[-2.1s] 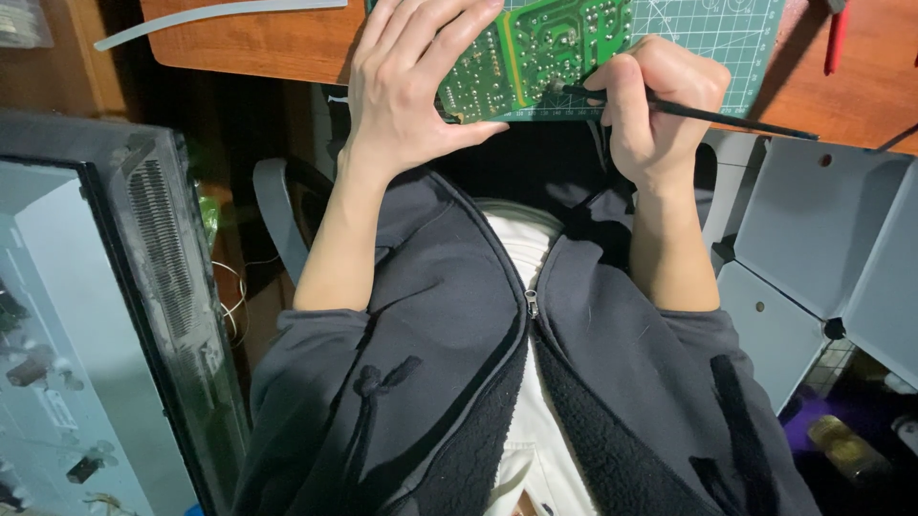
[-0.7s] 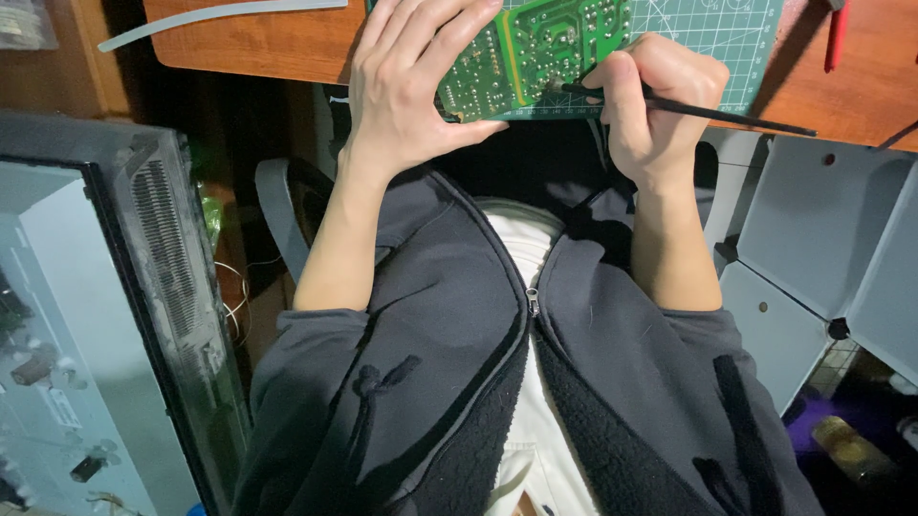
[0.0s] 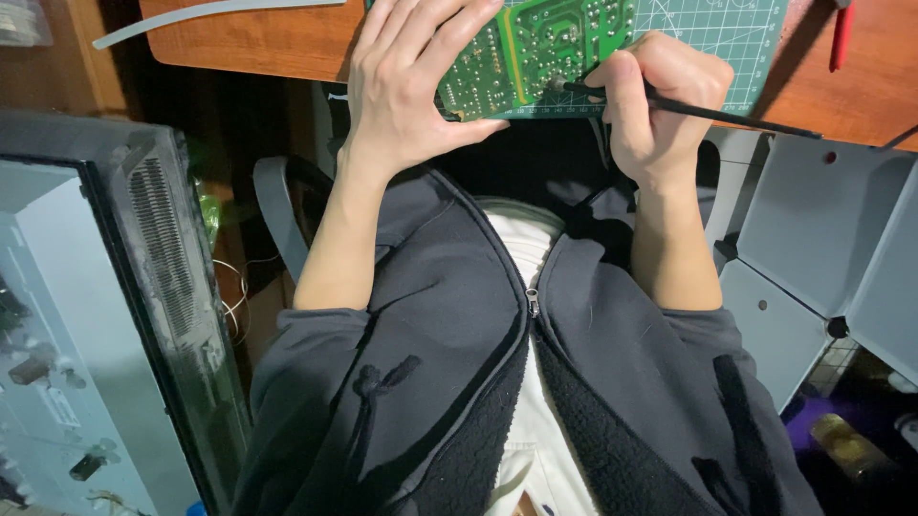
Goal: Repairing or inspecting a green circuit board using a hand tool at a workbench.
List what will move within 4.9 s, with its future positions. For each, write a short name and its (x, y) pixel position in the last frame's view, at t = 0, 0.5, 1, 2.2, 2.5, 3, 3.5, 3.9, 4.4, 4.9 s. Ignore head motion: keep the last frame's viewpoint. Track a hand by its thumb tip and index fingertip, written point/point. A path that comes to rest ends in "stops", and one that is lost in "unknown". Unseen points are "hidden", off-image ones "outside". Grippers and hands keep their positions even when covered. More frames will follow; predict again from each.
black long-handled brush: (688, 110) (688, 111) (690, 111) (688, 105) (685, 106) (686, 110) (692, 107) (689, 109) (670, 113) (674, 113)
right hand: (619, 51)/(591, 88) (620, 52)/(592, 89) (621, 49)/(596, 86) (622, 44)/(611, 75) (626, 61)/(610, 69) (635, 50)/(601, 77) (645, 57)/(596, 87) (657, 56)/(613, 76) (633, 56)/(606, 118) (642, 68)/(606, 70)

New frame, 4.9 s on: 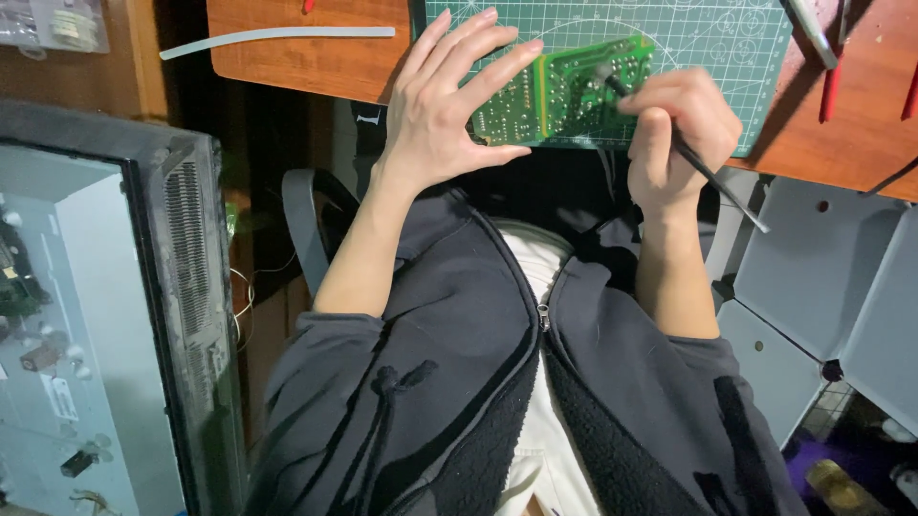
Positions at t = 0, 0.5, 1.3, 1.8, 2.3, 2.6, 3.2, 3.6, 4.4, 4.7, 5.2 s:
black long-handled brush: (684, 149) (679, 152) (675, 163) (666, 154) (672, 165) (680, 154) (665, 153) (665, 151) (673, 152) stops
right hand: (657, 108)/(624, 110) (639, 114)/(606, 115) (594, 114)/(616, 148) (617, 104)/(593, 115) (604, 121)/(601, 141) (628, 104)/(598, 124) (607, 112)/(593, 126) (605, 117)/(594, 116) (609, 106)/(598, 127) (612, 100)/(601, 124) (623, 95)/(601, 118)

